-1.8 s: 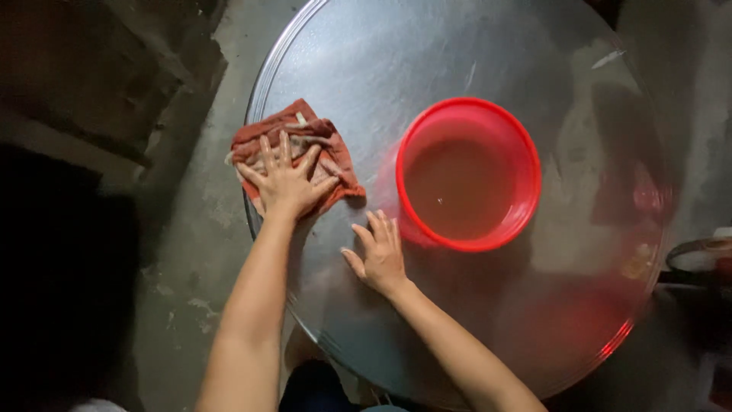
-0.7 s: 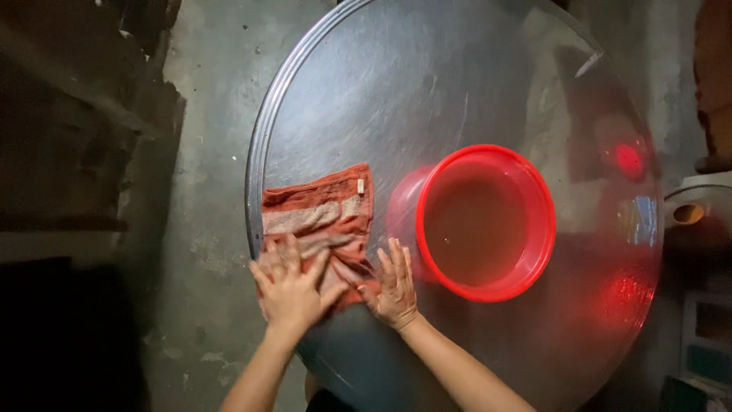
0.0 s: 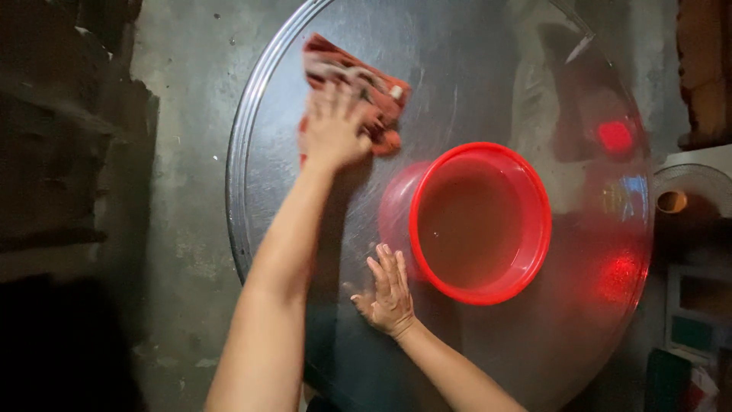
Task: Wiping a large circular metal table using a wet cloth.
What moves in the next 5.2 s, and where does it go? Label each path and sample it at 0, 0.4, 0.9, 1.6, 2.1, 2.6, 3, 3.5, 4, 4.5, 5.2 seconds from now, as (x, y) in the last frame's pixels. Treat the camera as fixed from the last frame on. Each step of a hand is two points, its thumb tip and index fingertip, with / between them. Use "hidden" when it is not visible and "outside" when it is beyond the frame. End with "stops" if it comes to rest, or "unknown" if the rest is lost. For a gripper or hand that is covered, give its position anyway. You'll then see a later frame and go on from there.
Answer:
orange striped cloth: (352, 101) (352, 212) (276, 112) (253, 294) (334, 351) (343, 320) (513, 332) (342, 347) (462, 337) (497, 369) (603, 348)
left hand: (366, 140)/(364, 102) (365, 267)/(367, 232) (275, 138)/(246, 104) (262, 295)/(240, 293) outside/(337, 390) (327, 386)/(293, 359) (331, 372)/(291, 343) (320, 367)/(287, 341) (319, 353)/(291, 335) (374, 358)/(347, 339) (490, 350)/(478, 318)
right hand: (351, 296)/(371, 259) (357, 296)/(377, 262) (350, 297)/(369, 262) (351, 302)/(367, 268) (335, 317)/(330, 299) (329, 378)/(327, 349) (474, 344)/(489, 327) (342, 384)/(332, 358) (442, 349)/(449, 324) (460, 394)/(478, 367) (590, 356)/(601, 341)

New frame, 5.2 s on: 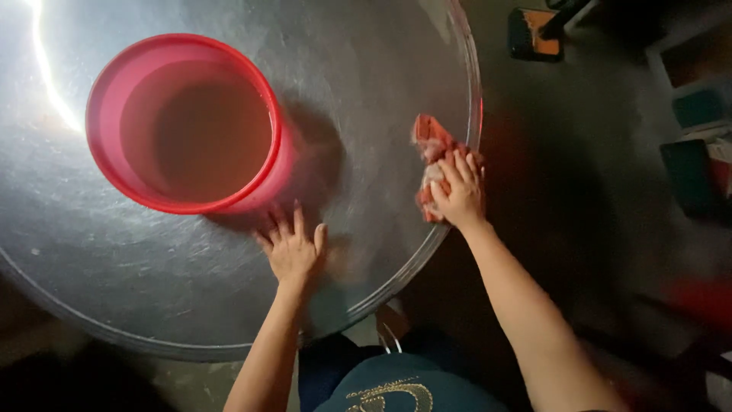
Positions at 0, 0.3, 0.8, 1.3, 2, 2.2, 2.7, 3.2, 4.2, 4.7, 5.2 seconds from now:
orange striped cloth: (444, 167) (380, 167) (405, 82) (460, 150) (279, 53) (364, 5) (411, 109) (241, 226) (34, 195) (180, 229) (76, 235)
left hand: (323, 226)/(294, 201) (320, 224)/(283, 202) (325, 225)/(289, 200) (335, 223)/(298, 197) (333, 227)/(294, 199) (332, 225)/(293, 196) (332, 217)/(290, 191) (252, 282)/(224, 247) (100, 197)/(59, 186) (219, 272)/(205, 242) (135, 252)/(97, 233)
right hand: (435, 182)/(440, 161) (350, 195)/(356, 174) (385, 95)/(398, 66) (451, 162)/(463, 142) (272, 75)/(265, 55) (347, 14)/outside (391, 126)/(402, 100) (243, 239)/(246, 210) (226, 252)/(234, 224) (229, 249)/(229, 232) (225, 254)/(232, 233)

